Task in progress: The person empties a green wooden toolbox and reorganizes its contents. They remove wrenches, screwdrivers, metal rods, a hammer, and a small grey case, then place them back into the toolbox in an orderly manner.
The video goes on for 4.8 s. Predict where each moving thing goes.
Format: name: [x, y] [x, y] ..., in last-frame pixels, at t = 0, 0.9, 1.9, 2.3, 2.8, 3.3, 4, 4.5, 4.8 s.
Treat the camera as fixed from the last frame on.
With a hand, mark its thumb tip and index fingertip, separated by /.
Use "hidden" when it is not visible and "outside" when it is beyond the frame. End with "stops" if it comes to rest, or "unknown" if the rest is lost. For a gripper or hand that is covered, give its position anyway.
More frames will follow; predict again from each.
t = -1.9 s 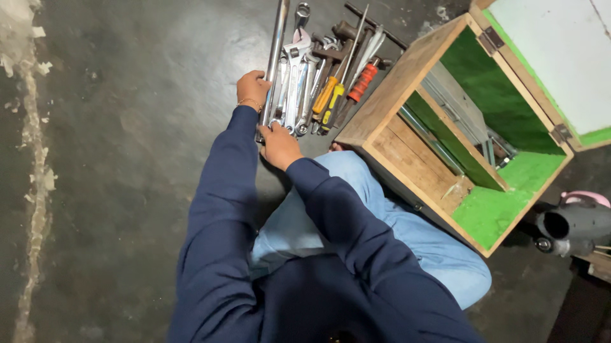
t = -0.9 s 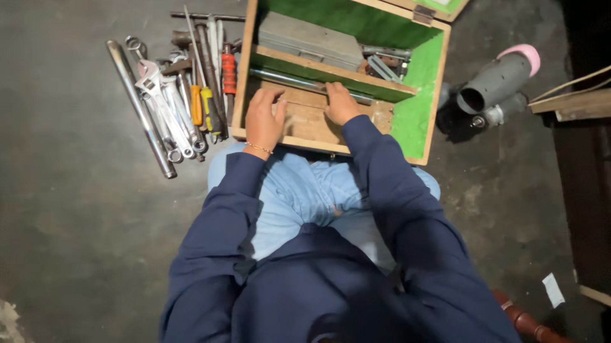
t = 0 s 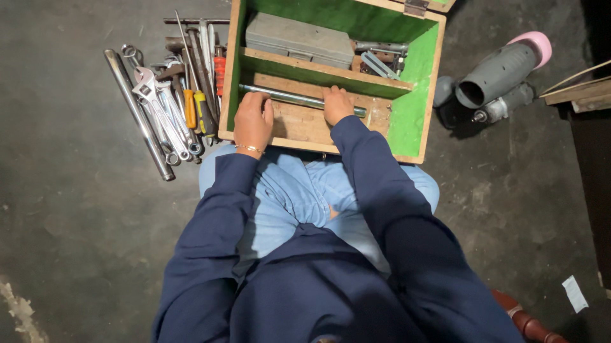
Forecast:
long chrome metal pipe: [302, 100] [301, 102] [171, 119] [111, 135] [119, 104] [125, 93] [124, 95] [116, 101] [123, 105]
left hand: [269, 101]/[267, 98] [267, 97]/[264, 98] [155, 112]/[153, 111] [99, 125]/[77, 114] [127, 100]/[113, 89] [133, 92]/[119, 81] [133, 97]/[120, 86] [136, 115]/[125, 107] [134, 119]/[116, 109]
right hand: [330, 104]/[325, 95] [328, 121]/[327, 113] [190, 180]/[184, 151] [156, 203]/[139, 171] [149, 184]/[135, 162] [158, 173]/[146, 158] [155, 169]/[140, 153] [136, 160]/[123, 142] [171, 123]/[163, 111]

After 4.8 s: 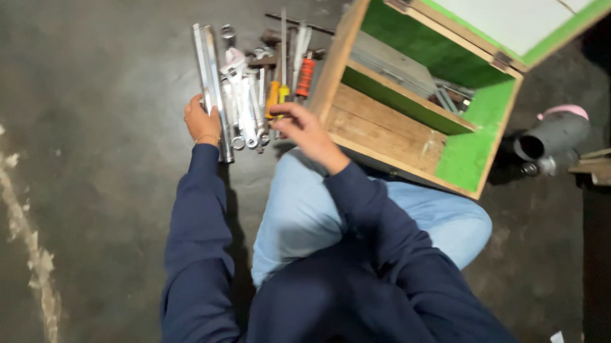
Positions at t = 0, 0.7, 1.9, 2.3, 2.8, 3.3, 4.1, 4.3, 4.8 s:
flat grey case: [393, 66] [393, 66] [399, 67] [478, 108] [527, 227] [465, 204] [478, 198] [495, 204] [495, 204]
slotted flat metal bracket: [446, 100] [441, 99] [462, 114] [462, 114] [462, 114] [462, 114] [462, 114] [462, 114] [457, 113]
left hand: [214, 108]/[201, 95] [376, 123]/[371, 110] [370, 116]/[365, 115] [367, 119]/[362, 119] [368, 116]/[363, 116] [362, 114]/[360, 113] [440, 110]/[444, 104] [426, 98]/[429, 88] [421, 92]/[418, 89]
right hand: [280, 125]/[274, 112] [449, 110]/[447, 106] [435, 79]/[433, 80] [497, 158]/[499, 142] [518, 275]/[524, 262] [462, 237]/[470, 235] [478, 212]/[494, 209] [497, 169]/[506, 161] [493, 138]/[495, 131]

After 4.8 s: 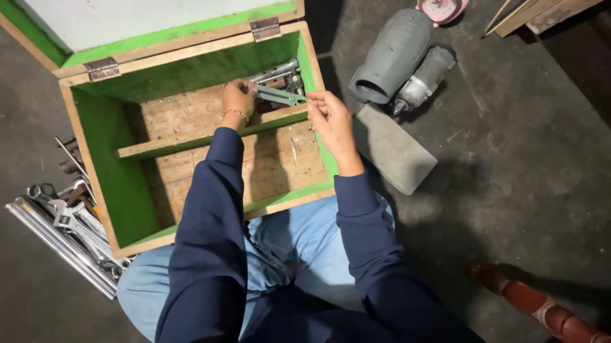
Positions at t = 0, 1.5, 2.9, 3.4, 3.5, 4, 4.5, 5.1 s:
slotted flat metal bracket: [279, 95] [375, 141] [380, 144] stops
cylindrical steel tool: [273, 71] [273, 71] [259, 79] [255, 73] [255, 74] [243, 73] [379, 136] [392, 134]
left hand: [255, 89]/[251, 88] [268, 114]/[267, 111] [248, 88]/[244, 82] [244, 77]/[243, 74] [243, 76]/[241, 72] [233, 74]/[226, 61] [308, 177]/[298, 161] [314, 169]/[305, 159]
right hand: [309, 107]/[308, 96] [385, 154]/[388, 147] [272, 80]/[271, 78] [274, 69]/[271, 66] [273, 68]/[269, 62] [260, 85]/[257, 66] [383, 153]/[389, 140] [393, 149]/[401, 140]

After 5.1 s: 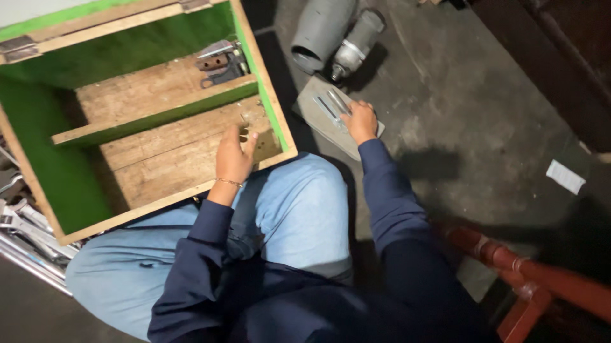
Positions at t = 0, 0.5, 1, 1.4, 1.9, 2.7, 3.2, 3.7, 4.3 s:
black metal clamp tool: [224, 73] [224, 73] [214, 88] [228, 72] [212, 72] [194, 57] [283, 78] [377, 144] [365, 134]
left hand: [256, 134]/[246, 126] [227, 103]/[218, 99] [188, 94]/[181, 85] [188, 92]/[182, 82] [185, 92]/[179, 82] [177, 88]/[167, 78] [182, 88]/[180, 79] [194, 88]/[194, 81] [226, 131]/[220, 119]
right hand: [342, 118]/[348, 108] [289, 107]/[294, 102] [207, 84]/[200, 78] [205, 86]/[202, 83] [195, 66]/[191, 64] [173, 25]/[167, 23] [325, 46]/[319, 33] [407, 149]/[408, 141] [392, 140]/[393, 133]

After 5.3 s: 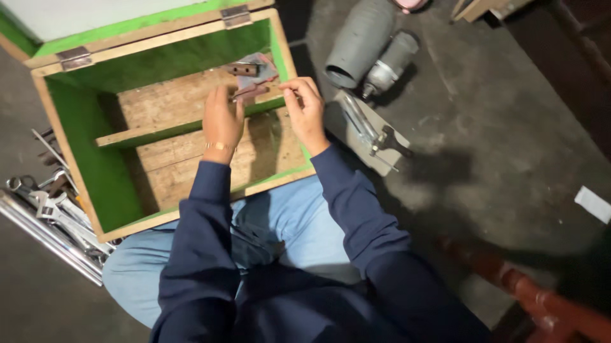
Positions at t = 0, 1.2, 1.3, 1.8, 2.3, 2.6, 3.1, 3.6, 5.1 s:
rusty brown block tool with holes: [244, 70] [248, 62] [246, 57] [297, 78] [387, 120] [383, 115] [370, 109] [367, 109] [374, 116]
left hand: [240, 101]/[234, 91] [237, 73]/[234, 62] [238, 73]/[233, 60] [288, 100]/[280, 83] [280, 154]/[268, 140] [275, 152]/[265, 139] [276, 153]/[266, 141] [277, 151]/[266, 139] [238, 103]/[239, 98]
right hand: [288, 89]/[285, 88] [274, 91]/[272, 90] [276, 88]/[275, 86] [294, 86]/[299, 78] [384, 126]/[392, 119] [380, 121]/[388, 114] [368, 113]/[375, 109] [366, 116]/[372, 110] [261, 92]/[260, 86]

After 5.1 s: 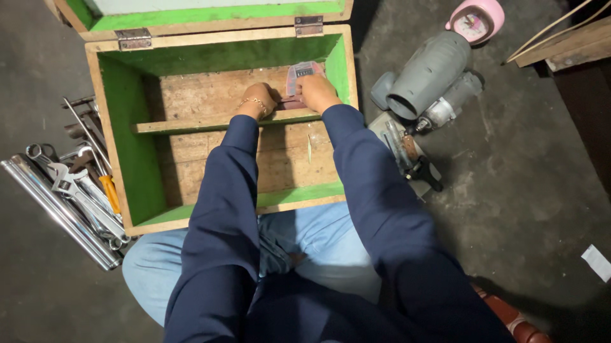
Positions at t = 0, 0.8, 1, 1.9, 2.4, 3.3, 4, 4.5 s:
folded reddish sandpaper: [291, 102] [345, 110] [388, 143] [377, 144] [381, 145] [388, 145] stops
left hand: [274, 103]/[275, 98] [297, 121]/[292, 104] [319, 169]/[314, 152] [322, 173]/[310, 163] [326, 171]/[315, 162] [288, 80]/[284, 80] [293, 77]/[283, 84] [301, 83]/[297, 88]
right hand: [301, 97]/[302, 91] [363, 106]/[365, 99] [404, 144]/[407, 140] [388, 148]/[395, 145] [359, 137]/[360, 133] [331, 139]/[332, 133] [327, 137]/[331, 133] [334, 127]/[337, 122]

